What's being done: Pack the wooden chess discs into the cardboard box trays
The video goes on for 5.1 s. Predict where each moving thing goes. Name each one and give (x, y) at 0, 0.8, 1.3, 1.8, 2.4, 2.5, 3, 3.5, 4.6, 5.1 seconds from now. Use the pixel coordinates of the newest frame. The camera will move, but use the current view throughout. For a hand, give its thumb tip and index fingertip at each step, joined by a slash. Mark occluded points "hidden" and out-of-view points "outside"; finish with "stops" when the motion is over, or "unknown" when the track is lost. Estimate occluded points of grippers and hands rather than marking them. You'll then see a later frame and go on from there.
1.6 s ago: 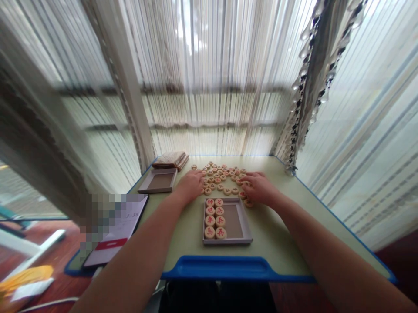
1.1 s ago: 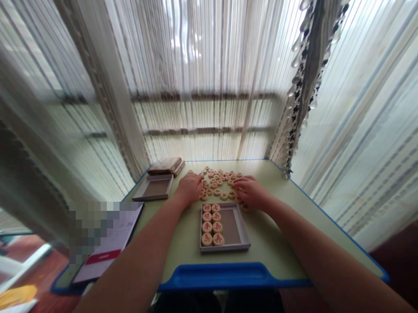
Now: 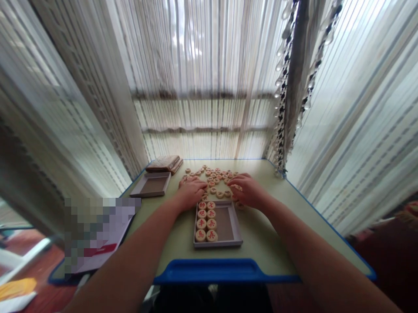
round wooden chess disc: hidden hidden hidden hidden hidden hidden (186, 176) (214, 187) (227, 212) (230, 206)
left hand: (203, 189)/(209, 186) (175, 184)/(184, 178) (187, 186)/(188, 184) (185, 183)/(192, 174) (191, 180)/(190, 179) (191, 179)/(192, 179) (190, 179)/(191, 177) (216, 187)/(215, 180) (213, 187)/(204, 198) (214, 189)/(206, 199)
right hand: (231, 190)/(227, 189) (224, 194)/(219, 182) (227, 191)/(223, 189) (230, 187)/(227, 189) (253, 181)/(247, 178) (253, 182)/(246, 181) (245, 179)/(239, 178) (223, 194)/(220, 187) (228, 215)/(228, 210) (230, 210)/(227, 207)

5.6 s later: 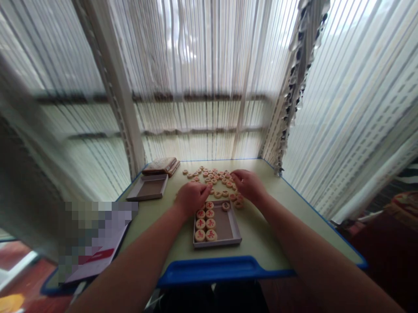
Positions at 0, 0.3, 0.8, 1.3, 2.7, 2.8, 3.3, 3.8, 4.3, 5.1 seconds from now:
round wooden chess disc: hidden hidden hidden hidden (222, 207) (224, 212) (225, 217) (227, 213) stops
left hand: (212, 187)/(204, 198) (210, 185)/(203, 196) (205, 181)/(200, 191) (204, 181)/(198, 191) (205, 181)/(198, 192) (205, 181)/(198, 192) (206, 181)/(198, 193) (208, 183)/(199, 194) (194, 172)/(195, 184) (190, 179)/(194, 179)
right hand: (232, 176)/(230, 177) (228, 178)/(226, 172) (223, 182)/(224, 174) (229, 180)/(228, 179) (226, 214)/(221, 208) (227, 220)/(223, 215) (231, 222)/(224, 220) (231, 217)/(226, 215) (229, 218)/(224, 214) (229, 216)/(226, 211)

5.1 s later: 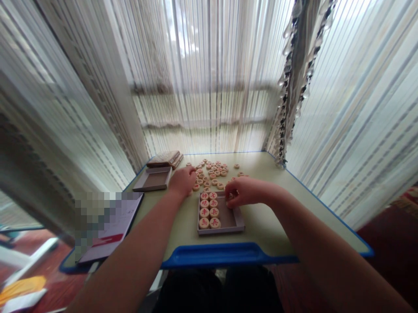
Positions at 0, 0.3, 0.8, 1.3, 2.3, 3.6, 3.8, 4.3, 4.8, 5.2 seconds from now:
round wooden chess disc: hidden hidden hidden (201, 175) (221, 177) (229, 194) stops
left hand: (194, 171)/(197, 172) (202, 179)/(207, 178) (204, 179)/(205, 179) (207, 177)/(206, 173) (220, 178)/(217, 175) (219, 192)/(227, 191) (218, 192)/(228, 194) (211, 183)/(216, 185) (202, 175)/(205, 175) (212, 182)/(214, 183)
right hand: (232, 206)/(229, 202) (229, 193)/(228, 194) (221, 184)/(219, 180) (224, 179)/(221, 172) (221, 183)/(221, 176) (232, 196)/(229, 192) (232, 198)/(229, 193) (231, 198)/(229, 193) (232, 198)/(230, 193) (234, 193)/(232, 191)

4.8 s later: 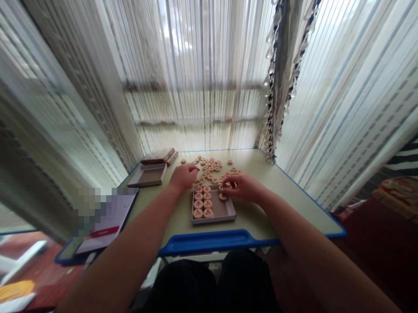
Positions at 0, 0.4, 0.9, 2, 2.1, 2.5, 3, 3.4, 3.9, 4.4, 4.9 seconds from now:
round wooden chess disc: hidden hidden hidden (201, 175) (202, 174) (213, 176) (217, 179) (223, 187) (223, 197) stops
left hand: (196, 170)/(199, 171) (206, 177)/(207, 178) (206, 175)/(203, 181) (204, 177)/(204, 173) (205, 176)/(205, 170) (214, 175)/(213, 168) (216, 179)/(217, 171) (214, 182)/(221, 179) (213, 186)/(220, 190) (215, 191)/(222, 196) (192, 166)/(198, 163)
right hand: (224, 191)/(223, 187) (226, 187)/(225, 185) (225, 188)/(224, 187) (223, 191)/(221, 188) (224, 190)/(221, 189) (222, 184)/(223, 182) (220, 183)/(219, 177) (227, 191)/(228, 186) (227, 200)/(227, 195) (226, 199)/(227, 195) (233, 176)/(234, 174)

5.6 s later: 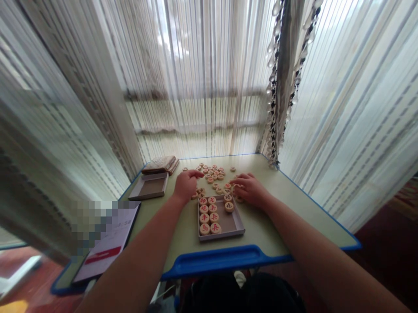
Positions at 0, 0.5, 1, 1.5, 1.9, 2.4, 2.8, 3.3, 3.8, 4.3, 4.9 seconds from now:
round wooden chess disc: hidden hidden hidden hidden hidden hidden hidden (203, 183) (221, 188) (229, 201) (230, 214)
left hand: (195, 178)/(203, 175) (193, 180)/(202, 175) (196, 189)/(202, 188) (182, 178)/(191, 174) (184, 176)/(190, 172) (186, 183)/(187, 181) (183, 189)/(186, 185) (208, 184)/(209, 174) (220, 194)/(221, 179) (218, 192)/(222, 180) (216, 194)/(224, 194)
right hand: (235, 187)/(229, 183) (240, 178)/(237, 173) (246, 173)/(242, 176) (238, 179)/(236, 178) (238, 179)/(236, 177) (239, 179)/(235, 176) (240, 177)/(237, 176) (234, 184)/(231, 178) (226, 193)/(222, 187) (229, 208)/(230, 201) (229, 221)/(233, 215)

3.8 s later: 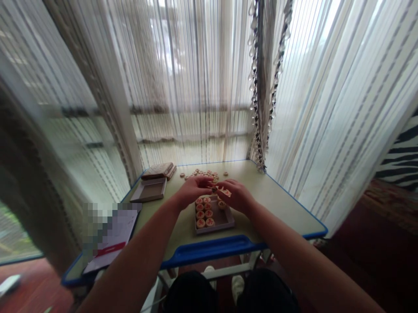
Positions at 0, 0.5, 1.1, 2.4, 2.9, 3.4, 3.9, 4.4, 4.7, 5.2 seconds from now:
round wooden chess disc: (215, 189) (221, 199) (223, 211) stops
left hand: (214, 193)/(215, 181) (212, 192)/(215, 182) (211, 194)/(217, 195) (223, 206)/(223, 206) (223, 207)/(222, 206) (223, 205)/(221, 204) (221, 208)/(219, 207) (218, 205)/(217, 203) (219, 204)/(218, 205) (213, 207)/(212, 206)
right hand: (219, 193)/(215, 188) (221, 205)/(222, 199) (222, 217)/(226, 212) (226, 215)/(225, 212) (227, 214)/(226, 211) (227, 214)/(225, 211) (227, 212)/(227, 212) (228, 210)/(226, 210) (230, 207)/(227, 207) (230, 207)/(227, 207)

